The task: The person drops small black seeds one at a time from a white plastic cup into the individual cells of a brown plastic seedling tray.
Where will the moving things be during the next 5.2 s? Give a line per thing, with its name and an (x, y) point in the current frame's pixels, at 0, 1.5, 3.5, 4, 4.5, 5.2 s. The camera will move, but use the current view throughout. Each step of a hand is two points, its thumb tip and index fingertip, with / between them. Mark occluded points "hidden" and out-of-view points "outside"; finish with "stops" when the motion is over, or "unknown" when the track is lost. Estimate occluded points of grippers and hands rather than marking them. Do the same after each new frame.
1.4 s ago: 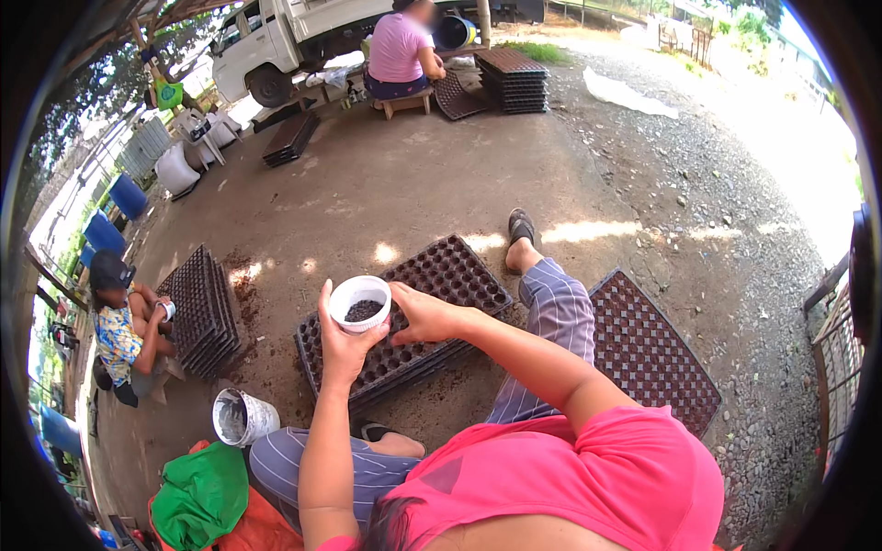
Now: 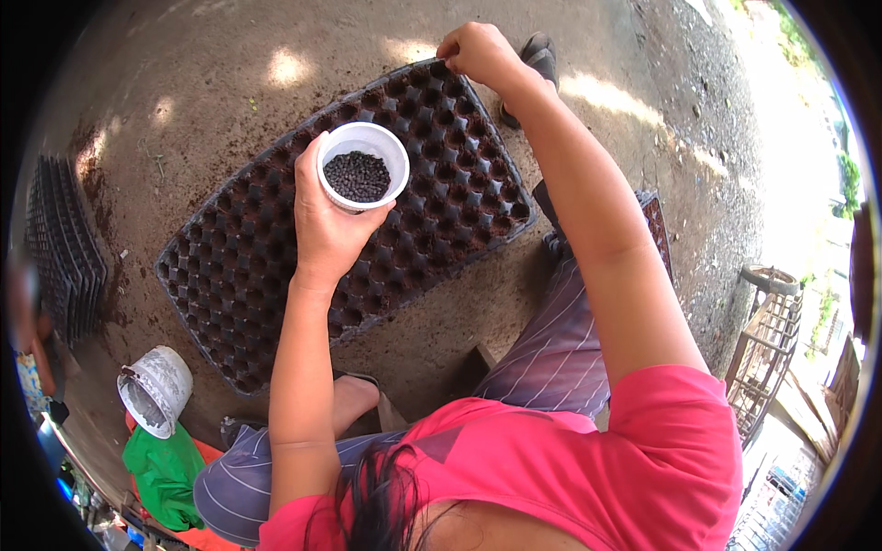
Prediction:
white plastic cup of black seeds: (362, 167) (369, 171) (364, 179) (386, 185) (395, 195) (382, 190)
left hand: (387, 200)/(326, 132) (391, 198)/(334, 135) (383, 206)/(331, 145) (401, 212)/(354, 149) (409, 220)/(366, 159) (398, 218)/(352, 154)
right hand: (451, 62)/(440, 55) (405, 121)/(401, 111) (477, 116)/(473, 108) (467, 146)/(449, 135) (480, 155)/(473, 147) (504, 173)/(495, 167)

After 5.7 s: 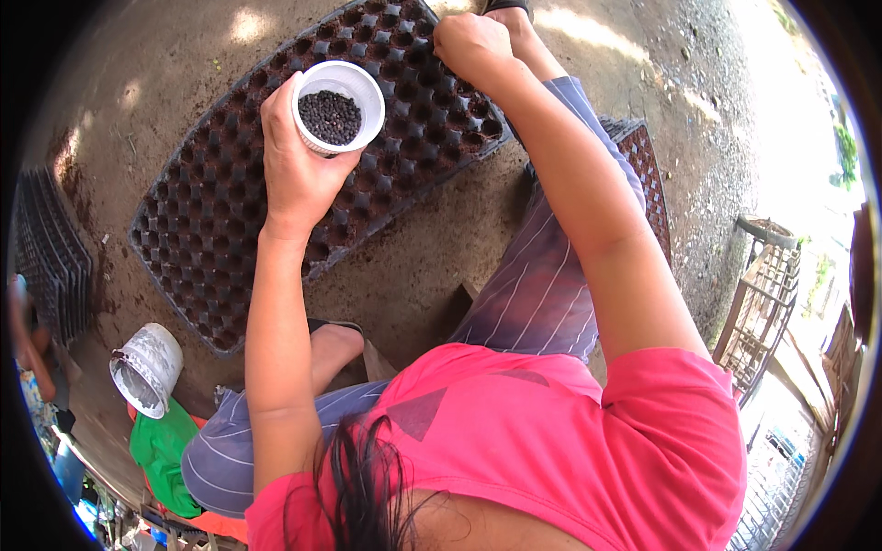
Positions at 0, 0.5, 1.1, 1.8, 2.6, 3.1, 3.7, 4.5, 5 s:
white plastic cup of black seeds: (338, 107) (334, 108) (381, 134) (387, 128) (364, 122) (347, 116) stops
left hand: (358, 137)/(303, 72) (352, 136)/(299, 72) (406, 160)/(368, 87) (396, 156)/(361, 88) (383, 150)/(333, 82) (365, 143)/(311, 78) unknown
right hand: (448, 50)/(448, 47) (463, 80)/(468, 78) (396, 146)/(393, 137) (440, 98)/(434, 89) (467, 130)/(461, 119) (485, 131)/(470, 124) (462, 110)/(454, 100) (460, 118)/(456, 110) (464, 124)/(466, 118)

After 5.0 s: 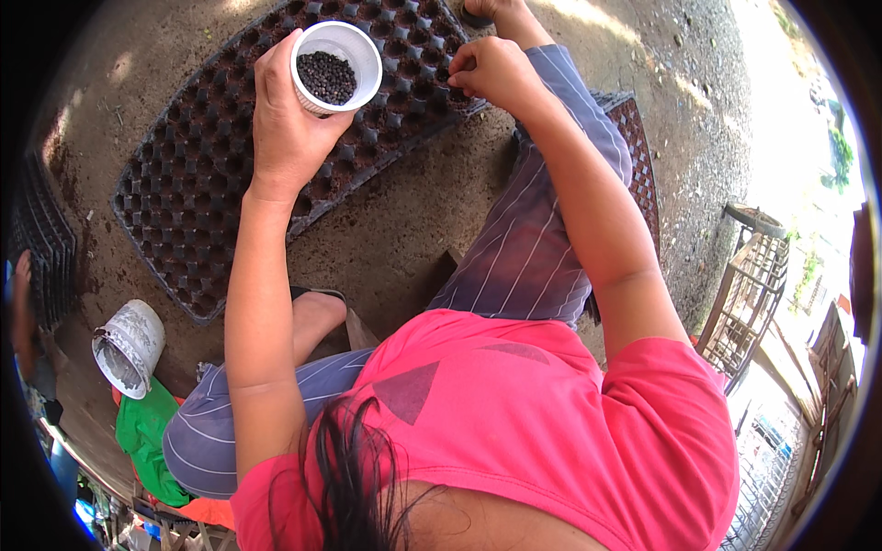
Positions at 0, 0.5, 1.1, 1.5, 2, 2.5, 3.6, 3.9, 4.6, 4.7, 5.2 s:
white plastic cup of black seeds: (336, 67) (335, 66) (342, 78) (324, 67) (321, 70) hidden (313, 76) (313, 78) (275, 74) (272, 71) (274, 64)
left hand: (353, 98)/(305, 30) (352, 97)/(304, 27) (368, 104)/(325, 33) (338, 97)/(289, 32) (336, 98)/(286, 34) unknown
right hand: (453, 83)/(455, 78) (431, 50)/(435, 44) (356, 90)/(353, 85) (442, 51)/(434, 46) (433, 32)/(417, 26) (433, 32)/(415, 26) (321, 101)/(320, 96) (319, 95)/(322, 93) (412, 21)/(406, 12) (407, 25)/(401, 16) (404, 23)/(398, 15)

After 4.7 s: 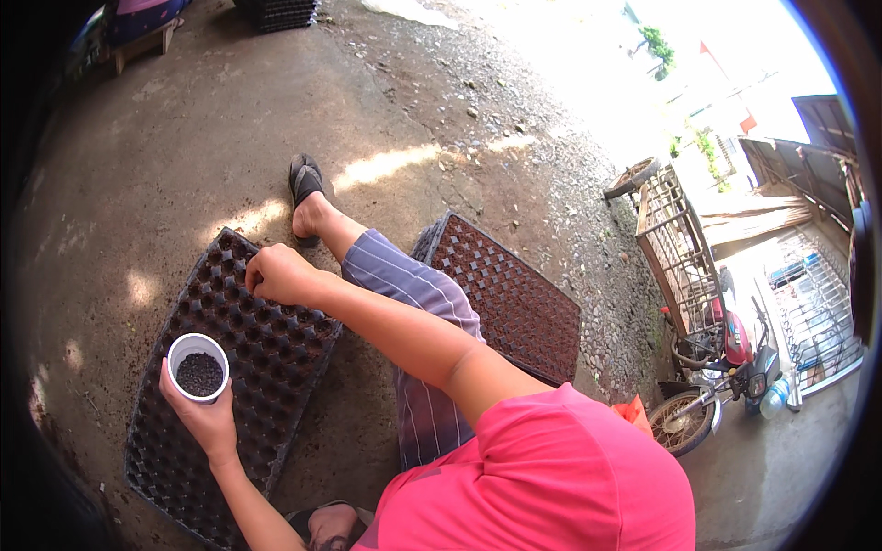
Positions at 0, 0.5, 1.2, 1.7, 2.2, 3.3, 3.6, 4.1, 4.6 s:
right hand: (260, 293)/(253, 287) (257, 293)/(251, 288) (271, 268)/(267, 262) (248, 262)/(240, 257) (241, 268)/(239, 264) (249, 270)/(250, 266) (269, 275)/(260, 272) (234, 258)/(229, 254) (225, 369)/(221, 365)

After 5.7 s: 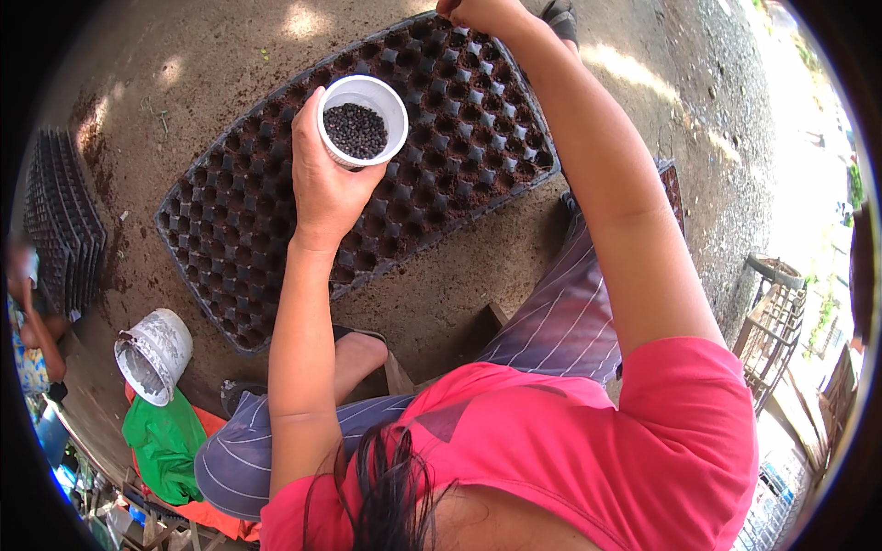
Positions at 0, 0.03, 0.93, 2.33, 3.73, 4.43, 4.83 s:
white plastic cup of black seeds: hidden hidden (359, 129) (365, 132) (365, 129) (385, 141) (395, 148)
right hand: (454, 13)/(441, 10) (454, 12)/(441, 10) (372, 135)/(367, 128) (401, 92)/(392, 85) (456, 57)/(450, 53) (407, 146)/(397, 138) (402, 162)/(398, 154)

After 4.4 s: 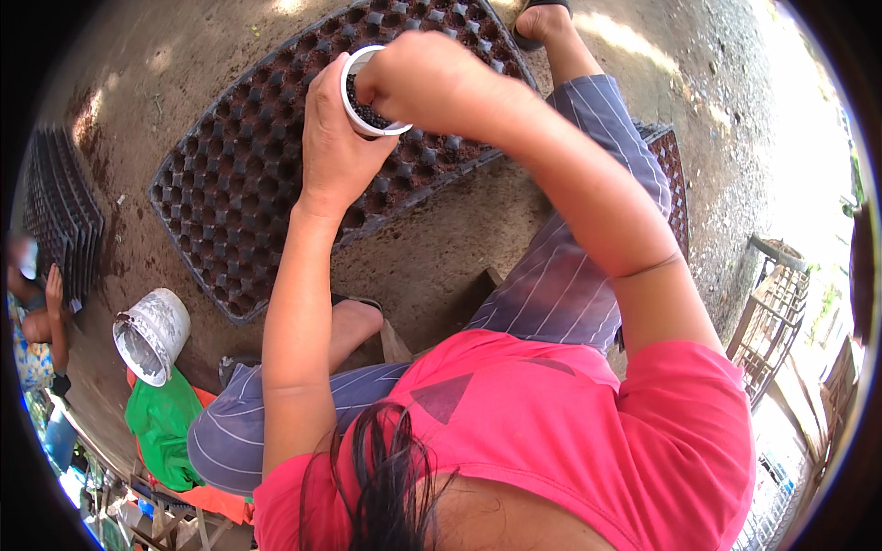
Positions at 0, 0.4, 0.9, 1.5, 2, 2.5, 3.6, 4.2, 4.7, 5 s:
white plastic cup of black seeds: (371, 94) (381, 100) (353, 85) (374, 89) (388, 105) hidden (426, 117) (331, 72) (326, 86) (334, 86)
left hand: (398, 121)/(348, 53) (408, 128)/(363, 55) (372, 113)/(312, 53) (391, 116)/(336, 54) (418, 132)/(371, 58) unknown
right hand: (394, 99)/(384, 93) (389, 116)/(386, 108) (463, 61)/(459, 53) (454, 64)/(440, 56) (395, 116)/(390, 106) (481, 84)/(469, 78) (428, 115)/(425, 112) (509, 90)/(510, 98) (495, 114)/(483, 103) (500, 120)/(490, 112)

